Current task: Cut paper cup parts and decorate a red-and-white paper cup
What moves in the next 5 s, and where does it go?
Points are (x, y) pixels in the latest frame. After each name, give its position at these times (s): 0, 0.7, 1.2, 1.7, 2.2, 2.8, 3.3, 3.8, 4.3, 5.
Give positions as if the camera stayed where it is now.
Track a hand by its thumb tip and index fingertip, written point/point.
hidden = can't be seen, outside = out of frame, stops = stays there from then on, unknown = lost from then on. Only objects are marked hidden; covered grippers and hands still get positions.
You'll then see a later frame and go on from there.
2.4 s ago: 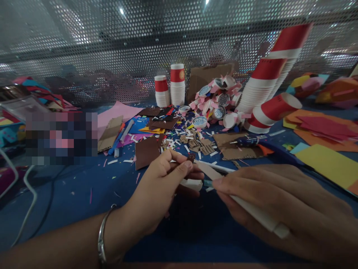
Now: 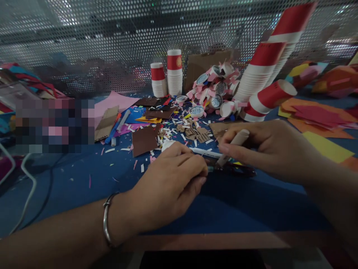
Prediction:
beige craft knife: hidden (227, 150) (227, 149) (227, 148) (228, 147) (230, 148) (225, 158) (227, 155) (226, 152) (226, 151)
left hand: (202, 178)/(205, 184) (201, 181)/(201, 189) (198, 186)/(201, 192) (197, 167)/(189, 164) (177, 140)/(184, 127) (188, 159)/(195, 154) (193, 164)/(194, 160) (192, 168)/(192, 166) (191, 168)/(191, 163) (189, 167)/(189, 166)

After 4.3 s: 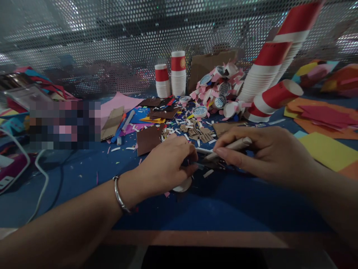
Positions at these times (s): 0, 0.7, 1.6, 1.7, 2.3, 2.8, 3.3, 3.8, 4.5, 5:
beige craft knife: (228, 150) (229, 149) (227, 150) (227, 153) (220, 150) (221, 136) (212, 145) (205, 144) stops
dark brown paper strip: hidden hidden hidden hidden (193, 166) (172, 132) (171, 129) (168, 121) (166, 124) (174, 135)
left hand: (195, 166)/(194, 162) (193, 166)/(192, 164) (198, 168)/(197, 167) (198, 169)/(197, 170) (198, 169)/(199, 168) (170, 130)/(174, 122) (173, 127)/(175, 121) (167, 120)/(168, 119) (173, 129)/(170, 128) (181, 142)/(178, 132)
right hand: (217, 152)/(219, 155) (217, 149)/(221, 155) (212, 153)/(217, 158) (210, 157)/(213, 161) (207, 150)/(218, 165) (214, 137)/(213, 138) (216, 144)/(214, 139) (192, 181)/(189, 183) (204, 141)/(202, 143) (208, 138)/(203, 134)

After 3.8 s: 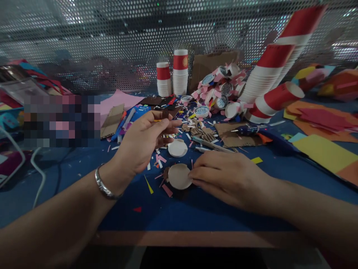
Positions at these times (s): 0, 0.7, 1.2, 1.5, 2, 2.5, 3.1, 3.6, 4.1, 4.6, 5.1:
dark brown paper strip: (171, 120) (169, 123) (177, 135) (184, 134) (173, 121) (179, 129) (180, 129) (175, 126) (177, 140) (191, 146) (184, 143)
small corrugated cardboard piece: hidden hidden hidden hidden (186, 158) (180, 169) (179, 171) (177, 169) (188, 160) (195, 147) (189, 145)
left hand: (170, 119)/(171, 118) (176, 128)/(173, 127) (184, 141)/(181, 131) (188, 141)/(185, 128) (179, 127)/(174, 131) (184, 135)/(178, 137) (185, 133)/(179, 136) (181, 131)/(175, 134) (180, 145)/(176, 138) (202, 156)/(193, 150) (195, 138)/(187, 143)
right hand: (196, 181)/(192, 183) (207, 141)/(205, 143) (210, 138)/(205, 134) (212, 138)/(208, 138) (199, 159)/(190, 158) (191, 174)/(185, 174) (190, 169)/(186, 170) (183, 172)/(181, 170) (192, 159)/(196, 159) (193, 149)/(201, 148) (254, 129)/(260, 128)

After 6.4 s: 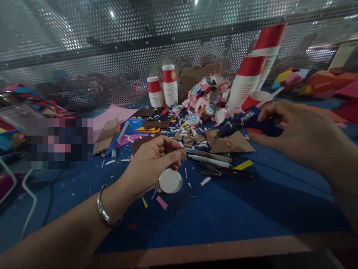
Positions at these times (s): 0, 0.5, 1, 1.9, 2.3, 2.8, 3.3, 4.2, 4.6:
blue hot glue gun: (247, 122) (233, 127) (229, 130) (225, 133) (225, 133) (225, 133) (225, 132) (239, 124) (238, 137)
dark brown paper strip: (180, 153) (186, 157) (188, 161) (189, 162) (189, 162) (188, 162) (187, 162) (173, 140) (171, 139)
small corrugated cardboard piece: (183, 155) (189, 160) (191, 163) (192, 164) (192, 164) (191, 164) (191, 164) (178, 142) (175, 141)
left hand: (185, 152)/(181, 149) (190, 160)/(187, 152) (191, 168)/(190, 156) (193, 162)/(190, 156) (193, 162)/(191, 157) (193, 162)/(190, 157) (192, 162)/(189, 156) (178, 142)/(171, 133) (174, 142)/(167, 133)
right hand: (251, 134)/(261, 121) (240, 139)/(250, 129) (240, 140)/(249, 133) (239, 142)/(249, 140) (239, 142)/(249, 142) (237, 142)/(251, 143) (235, 142)/(249, 141) (245, 133)/(260, 130) (240, 142)/(253, 140)

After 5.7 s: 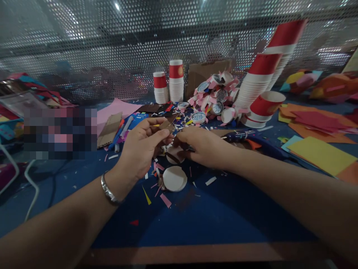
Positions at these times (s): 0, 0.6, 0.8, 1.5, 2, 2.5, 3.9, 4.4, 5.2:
dark brown paper strip: (167, 127) (166, 126) (166, 127) (167, 130) (176, 143) (177, 142) (183, 143) (183, 142) (185, 138)
small corrugated cardboard piece: (169, 128) (169, 128) (170, 129) (171, 133) (178, 144) (179, 143) (182, 136) (182, 135) hidden
left hand: (172, 130)/(166, 121) (172, 130)/(165, 123) (173, 132)/(166, 123) (173, 134)/(168, 126) (181, 146)/(178, 139) (176, 144)/(182, 137) (186, 144)/(178, 139) (189, 144)/(179, 141) (185, 143)/(180, 146)
right hand: (181, 150)/(179, 149) (173, 161)/(179, 157) (174, 159)/(178, 157) (179, 153)/(177, 156) (192, 133)/(189, 135) (190, 138)/(187, 140) (181, 138)/(186, 139) (179, 141)/(187, 139) (180, 143)/(187, 141)

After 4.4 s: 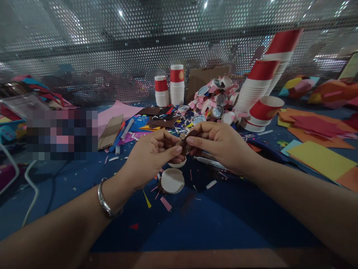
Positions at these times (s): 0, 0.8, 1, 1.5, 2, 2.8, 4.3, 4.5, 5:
blue hot glue gun: (255, 141) (255, 141) (255, 141) (255, 141) (255, 141) (248, 140) (236, 134) stops
dark brown paper strip: (185, 145) (186, 141) (181, 135) (181, 135) (176, 140) (169, 136) (181, 146) stops
small corrugated cardboard piece: (183, 138) hidden hidden hidden (180, 140) (181, 141) (192, 157) stops
left hand: (191, 147)/(180, 144) (186, 146)/(181, 149) (184, 141)/(179, 143) (180, 142)/(173, 138) (183, 144)/(182, 136) (180, 142)/(176, 136) (196, 154)/(188, 155) stops
right hand: (180, 144)/(188, 142) (181, 146)/(188, 144) (181, 149)/(186, 146) (183, 146)/(187, 144) (186, 148)/(184, 149) (236, 144)/(239, 142) (249, 147)/(264, 142) (249, 148)/(266, 145) (251, 147)/(266, 149)

